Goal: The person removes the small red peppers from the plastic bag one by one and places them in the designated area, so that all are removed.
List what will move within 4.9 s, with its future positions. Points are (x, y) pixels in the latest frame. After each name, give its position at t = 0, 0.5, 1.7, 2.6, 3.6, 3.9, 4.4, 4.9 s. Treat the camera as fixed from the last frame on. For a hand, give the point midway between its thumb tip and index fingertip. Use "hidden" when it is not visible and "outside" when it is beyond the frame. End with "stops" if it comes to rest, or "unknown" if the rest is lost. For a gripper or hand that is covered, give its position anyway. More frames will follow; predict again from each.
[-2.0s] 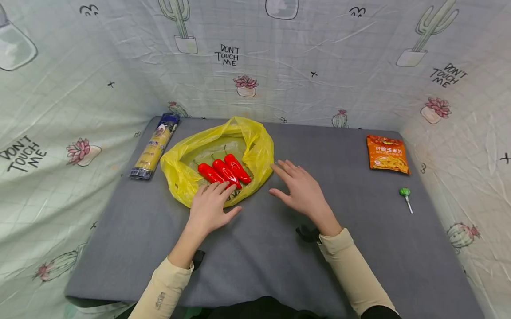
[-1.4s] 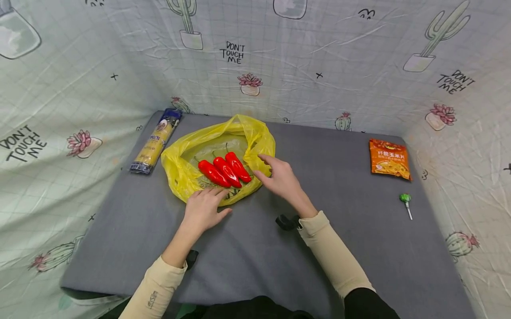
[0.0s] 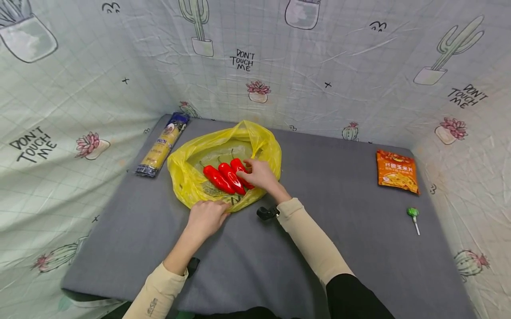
small red pepper: (240, 172) (240, 172) (237, 173) (246, 162) (289, 165) (300, 169) (313, 170) (309, 169)
right hand: (238, 167) (237, 169) (235, 170) (243, 157) (285, 158) (298, 163) (312, 163) (307, 164)

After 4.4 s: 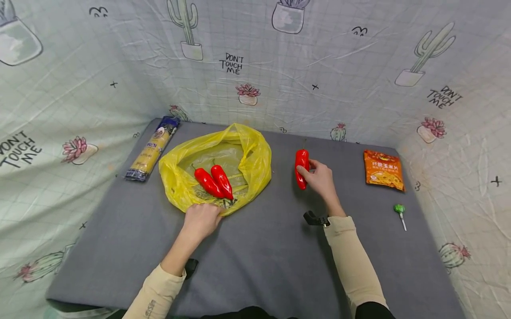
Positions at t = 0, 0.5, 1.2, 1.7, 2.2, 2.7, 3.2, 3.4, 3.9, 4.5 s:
right hand: (302, 163) (297, 164) (292, 168) (293, 166) (294, 165) (299, 159) (266, 148) (258, 148) (243, 150) (230, 156)

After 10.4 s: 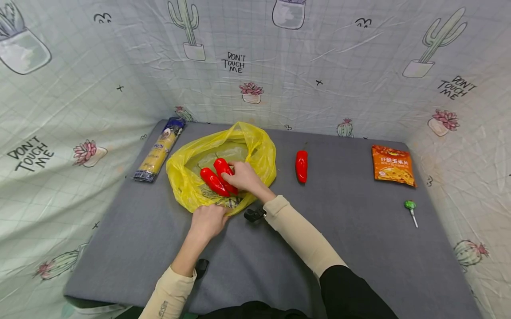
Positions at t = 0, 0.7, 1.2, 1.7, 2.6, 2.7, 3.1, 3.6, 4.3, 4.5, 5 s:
small red pepper: (225, 175) (228, 172) (235, 167) (242, 166) (265, 164) (267, 165) (276, 165) (290, 164) (305, 165) (310, 165) (316, 167)
right hand: (223, 169) (225, 165) (233, 161) (240, 158) (264, 157) (267, 157) (275, 157) (291, 156) (306, 157) (311, 157) (318, 159)

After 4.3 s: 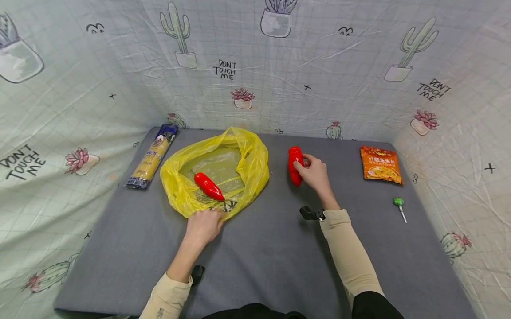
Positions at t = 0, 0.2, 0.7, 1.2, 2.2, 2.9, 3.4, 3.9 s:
small red pepper: (296, 166) (301, 165) (307, 167) stops
right hand: (297, 158) (302, 159) (309, 161) (313, 163) (313, 163) (314, 161) (294, 152) (234, 149)

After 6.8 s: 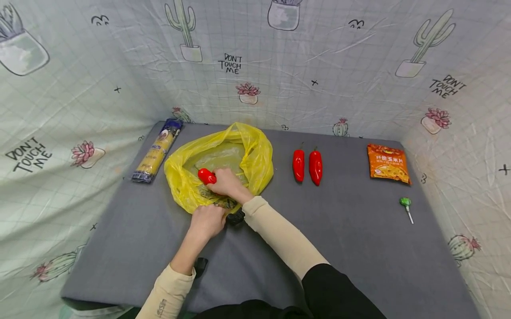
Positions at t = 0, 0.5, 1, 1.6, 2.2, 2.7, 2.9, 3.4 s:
small red pepper: (212, 180) (212, 180) (212, 177) (217, 173) (224, 167) (229, 166) (231, 164) (239, 159)
right hand: (208, 181) (209, 182) (209, 178) (214, 172) (220, 166) (226, 164) (228, 162) (236, 155)

